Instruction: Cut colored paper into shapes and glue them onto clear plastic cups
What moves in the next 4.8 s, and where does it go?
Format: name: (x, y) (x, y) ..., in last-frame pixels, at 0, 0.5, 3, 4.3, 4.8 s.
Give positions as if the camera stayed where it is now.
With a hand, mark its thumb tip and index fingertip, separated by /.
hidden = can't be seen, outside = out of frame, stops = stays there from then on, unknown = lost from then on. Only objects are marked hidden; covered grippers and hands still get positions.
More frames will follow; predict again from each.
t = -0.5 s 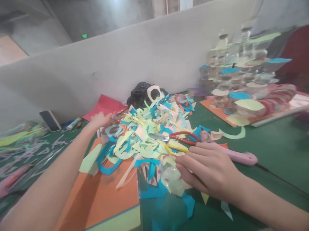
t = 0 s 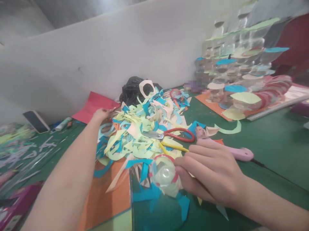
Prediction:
small clear cup with brown bottom: hidden hidden (100, 112) (154, 157) (164, 173)
small clear plastic cup: hidden hidden (98, 112) (153, 159) (152, 162)
right hand: (179, 163)/(182, 174) (178, 164)/(181, 174) (183, 158)/(184, 171) (196, 137)/(210, 163) (195, 137)/(210, 163)

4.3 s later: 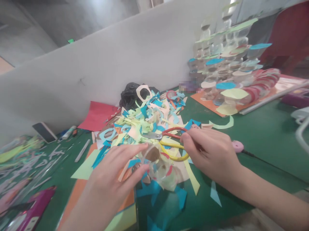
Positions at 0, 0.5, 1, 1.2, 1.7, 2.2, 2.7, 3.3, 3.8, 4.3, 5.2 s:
light green paper square: (85, 167) (85, 167) (85, 167) (85, 167) (85, 167) (85, 167) (86, 164) (41, 153) (135, 124) (136, 128) (138, 134)
small clear cup with brown bottom: (153, 155) (162, 168) stops
small clear plastic cup: (150, 156) (149, 158) (111, 120) (104, 114) (110, 114) hidden hidden hidden hidden hidden hidden
left hand: (144, 163)/(147, 148) (136, 167)/(153, 163) unknown
right hand: (185, 133)/(198, 155) (184, 134)/(198, 155) (183, 135)/(195, 156) (183, 135)/(194, 156) (180, 141)/(181, 152) (173, 150)/(173, 153) (175, 148)/(175, 156) (169, 117)/(168, 117) (153, 123)/(146, 117) (151, 124)/(151, 127) (150, 126)/(149, 125)

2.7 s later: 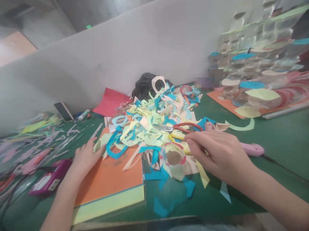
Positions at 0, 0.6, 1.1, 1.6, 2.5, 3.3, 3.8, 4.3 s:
light green paper square: (100, 142) (75, 121) (154, 111) (156, 114) (156, 119) (161, 122) (162, 123) (164, 118)
left hand: (103, 143)/(96, 139) (68, 125)/(69, 117) (148, 112)/(147, 112) (155, 118)/(152, 116) (162, 121)/(159, 119) (160, 120)/(157, 128) (159, 122)/(153, 131) (161, 125)/(156, 136)
right hand: (191, 139)/(189, 146) (190, 106)/(188, 107) (169, 112)/(162, 106) (166, 113)/(165, 117) (165, 115)/(164, 114) (163, 117)/(164, 120) (163, 116)/(163, 120) (168, 110)/(169, 114)

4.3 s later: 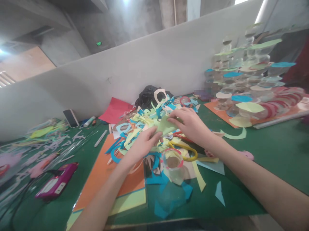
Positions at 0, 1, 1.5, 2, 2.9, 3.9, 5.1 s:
light green paper square: (165, 126) (161, 111) (157, 114) (154, 117) (157, 123) stops
left hand: (163, 132)/(158, 142) (161, 124)/(161, 127) (158, 125)/(157, 126) (160, 126)/(159, 129) (151, 122)/(150, 133) (154, 122)/(153, 135) (153, 128)/(158, 125)
right hand: (169, 119)/(170, 122) (161, 123)/(163, 127) (193, 93)/(191, 101) (164, 128)/(157, 125) (165, 127)/(160, 128) (163, 122)/(174, 130) (170, 126)/(167, 131)

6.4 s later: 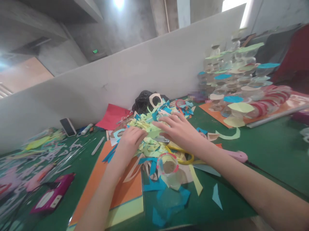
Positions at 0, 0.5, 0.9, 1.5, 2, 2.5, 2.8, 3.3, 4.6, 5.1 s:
light green paper square: (153, 132) (149, 129) (147, 131) (151, 138) (152, 132) (151, 132) (152, 134) (153, 135) (159, 133) (158, 133)
left hand: (146, 135)/(146, 136) (143, 125)/(143, 123) (146, 128)/(147, 126) (151, 131)/(153, 127) (155, 135)/(157, 131) (152, 132)/(153, 132) (157, 136)/(158, 134) (149, 130)/(154, 134) (161, 137)/(152, 144) (160, 136)/(150, 145)
right hand: (163, 131)/(155, 125) (162, 128)/(159, 128) (163, 133)/(152, 134) (161, 137)/(154, 139) (158, 132)/(158, 138) (157, 138)/(157, 139) (157, 133)/(161, 139) (158, 133)/(160, 133) (159, 127)/(162, 130) (159, 126)/(161, 130)

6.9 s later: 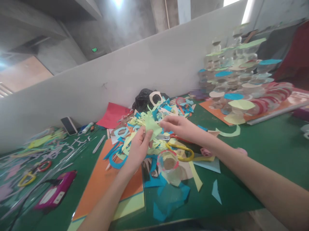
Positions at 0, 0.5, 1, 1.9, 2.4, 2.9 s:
light green paper square: (152, 126) (156, 127) (159, 128) (154, 123) stops
left hand: (153, 130)/(149, 137) (158, 132)/(155, 140) (160, 134)/(155, 142) (156, 131)/(154, 136) (154, 130)/(150, 136) (155, 131)/(152, 138)
right hand: (160, 123)/(163, 130) (158, 126)/(164, 134) (162, 123)/(167, 130) (159, 128)/(163, 131) (162, 126)/(162, 127) (157, 132)/(159, 128)

